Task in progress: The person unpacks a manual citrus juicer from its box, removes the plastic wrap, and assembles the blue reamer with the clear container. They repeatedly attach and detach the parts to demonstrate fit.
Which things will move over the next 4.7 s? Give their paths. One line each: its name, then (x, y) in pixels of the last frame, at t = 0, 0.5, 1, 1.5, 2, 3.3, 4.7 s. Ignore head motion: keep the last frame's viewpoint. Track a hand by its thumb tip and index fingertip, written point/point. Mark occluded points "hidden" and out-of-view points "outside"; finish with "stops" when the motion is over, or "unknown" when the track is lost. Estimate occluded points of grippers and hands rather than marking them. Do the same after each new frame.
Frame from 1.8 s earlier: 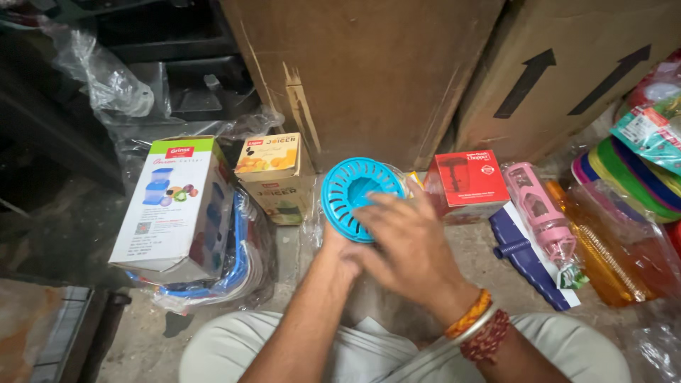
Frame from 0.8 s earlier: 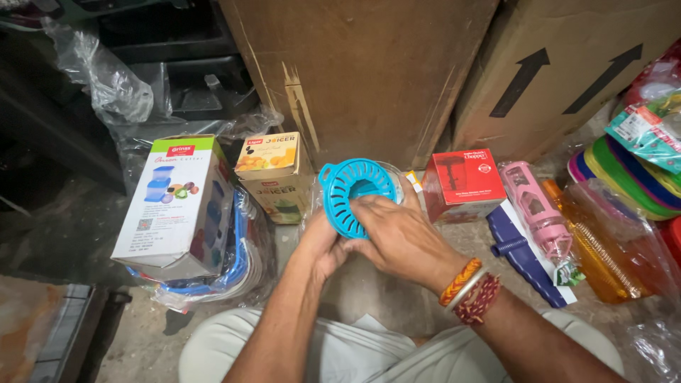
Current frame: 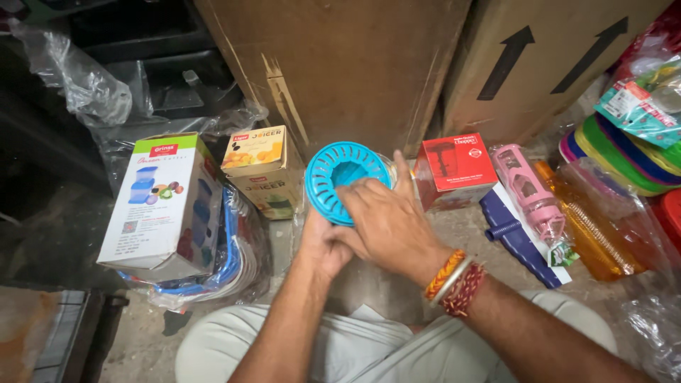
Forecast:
blue juicer reamer: (347, 183) (335, 193) (338, 195) (358, 171) (353, 190) (352, 197) (358, 195)
left hand: (337, 182)/(360, 180) (326, 183)/(351, 174) (327, 177)/(354, 169) (327, 179)/(342, 175) (314, 179)/(336, 172) (315, 185)/(337, 181) (329, 167)/(343, 168)
right hand: (332, 238)/(340, 193) (334, 236)/(335, 197) (377, 165)/(378, 145) (379, 180)/(376, 159) (379, 174)/(377, 155) (343, 232)/(325, 207) (381, 180)/(382, 174)

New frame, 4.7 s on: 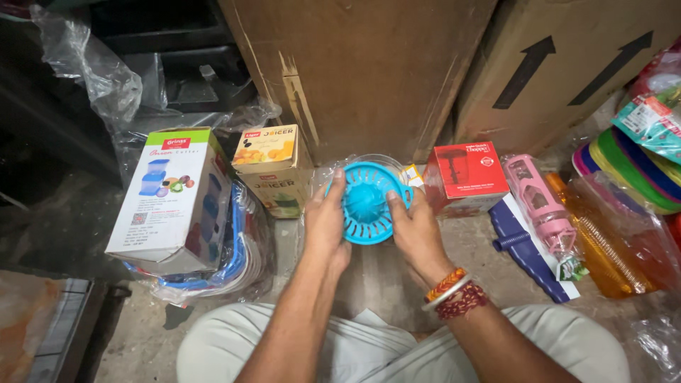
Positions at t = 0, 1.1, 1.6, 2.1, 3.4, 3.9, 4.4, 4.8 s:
blue juicer reamer: (368, 202) (362, 207) (363, 191) (360, 197) (370, 208) (370, 195) (347, 213) (342, 211)
left hand: (341, 173)/(354, 174) (335, 176)/(348, 180) (320, 179)/(344, 171) (325, 187)/(343, 180) (340, 179)/(337, 181) (368, 208)/(352, 179) (334, 194)/(353, 185) (322, 187)/(344, 182)
right hand: (392, 188)/(393, 182) (384, 197)/(383, 209) (385, 191)/(382, 186) (364, 220)/(341, 197) (390, 181)/(388, 190) (388, 189)/(382, 185) (326, 267)/(337, 210) (325, 271)/(332, 207)

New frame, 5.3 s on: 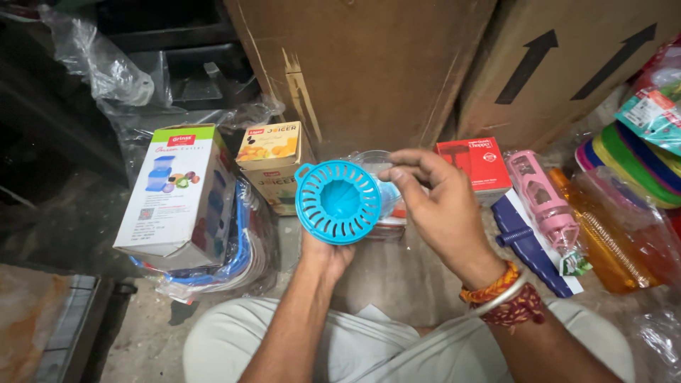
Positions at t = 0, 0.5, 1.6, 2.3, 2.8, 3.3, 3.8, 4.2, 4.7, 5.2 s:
blue juicer reamer: (339, 201) (355, 187) (468, 165) stops
clear container with blue base ring: (378, 183) (378, 183) (377, 184) (365, 194) (367, 195) (366, 196) (358, 191) (351, 197) (356, 201) (363, 224)
left hand: (318, 180)/(342, 173) (339, 175)/(360, 179) (374, 216)/(366, 201) (326, 195)/(359, 192) (330, 192)/(360, 192) (328, 188)/(358, 191) (324, 183)/(369, 200) (318, 196)/(352, 200) (326, 194)/(366, 205) (334, 200)/(355, 192)
right hand: (397, 177)/(392, 162) (360, 233)/(363, 195) (410, 209)/(412, 178) (371, 256)/(351, 227) (375, 247)/(353, 221) (376, 235)/(360, 215) (364, 236)/(351, 227) (367, 252)/(352, 235) (379, 246)/(360, 227) (372, 227)/(366, 231)

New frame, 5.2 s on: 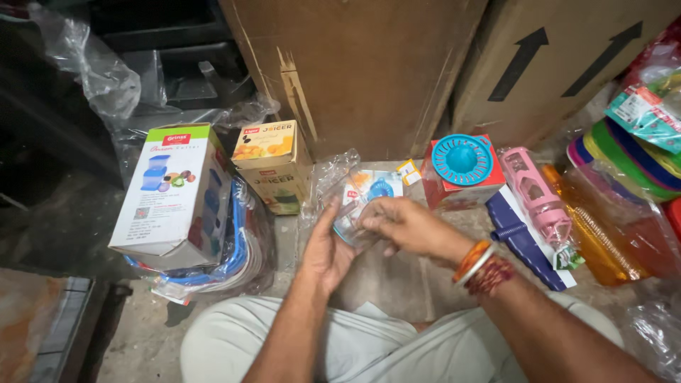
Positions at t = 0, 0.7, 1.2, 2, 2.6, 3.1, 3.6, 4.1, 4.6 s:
clear container with blue base ring: (360, 219) (354, 206) (360, 212) (352, 202) (363, 215) (366, 211) (353, 204) (363, 202) (365, 196)
left hand: (331, 197)/(351, 189) (318, 173)/(329, 202) (330, 181)/(338, 207) (326, 155)/(348, 190) (322, 171)/(343, 207) (322, 175)/(335, 207) (320, 160)/(342, 194) (300, 171)/(321, 176) (323, 178)/(341, 187)
right hand: (369, 223)/(363, 227) (346, 227)/(374, 180) (376, 183)/(393, 165) (354, 216)/(361, 180) (384, 187)/(385, 176) (383, 187)/(380, 171) (355, 226)/(353, 184) (389, 161)/(362, 180) (381, 177)/(394, 152)

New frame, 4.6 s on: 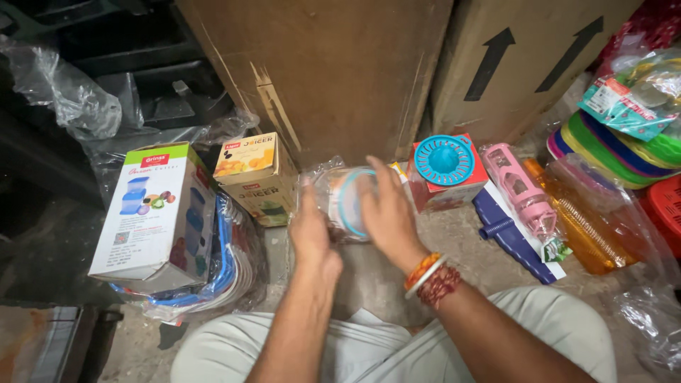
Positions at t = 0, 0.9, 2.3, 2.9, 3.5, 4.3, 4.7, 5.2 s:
clear container with blue base ring: (349, 202) (343, 208) (345, 198) (341, 200) (353, 210) (352, 213) (350, 216) (353, 220)
left hand: (306, 187)/(325, 194) (301, 201)/(330, 185) (303, 156)/(317, 156) (296, 179)/(315, 176) (318, 184)/(334, 185) (324, 187)/(334, 187) (321, 191)/(330, 191) (324, 194)/(335, 193)
right hand: (362, 182)/(374, 156) (351, 226)/(353, 179) (373, 197)/(370, 189) (356, 220)/(367, 190) (349, 185)/(366, 188) (342, 218)/(358, 182) (341, 224)/(364, 183) (345, 217)/(363, 189)

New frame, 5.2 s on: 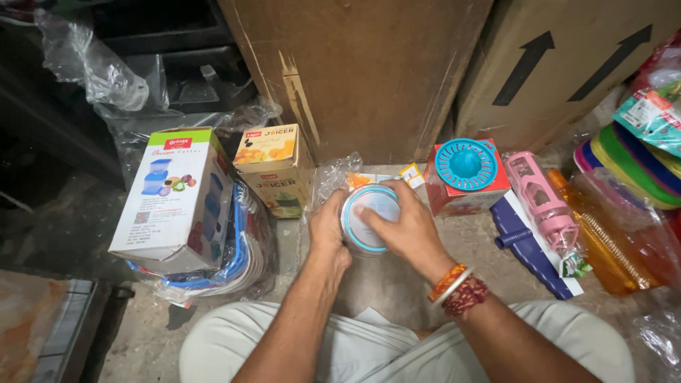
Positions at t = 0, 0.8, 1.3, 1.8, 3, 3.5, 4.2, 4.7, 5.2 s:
clear container with blue base ring: (371, 219) (372, 198) (383, 197) (383, 200) (374, 187) (376, 193) (373, 186) (372, 182) (368, 190)
left hand: (343, 191)/(354, 190) (328, 178)/(343, 176) (366, 202)/(351, 169) (383, 231)/(347, 179) (334, 179)/(347, 173) (355, 191)/(341, 179) (331, 178)/(348, 178) (333, 182)/(346, 178) (325, 178)/(335, 175)
right hand: (365, 215)/(384, 189) (401, 185)/(389, 178) (431, 161)/(414, 155) (422, 188)/(412, 175) (409, 179)/(402, 177) (397, 190)/(399, 184) (412, 179)/(408, 163) (414, 181)/(408, 166) (406, 203)/(397, 182)

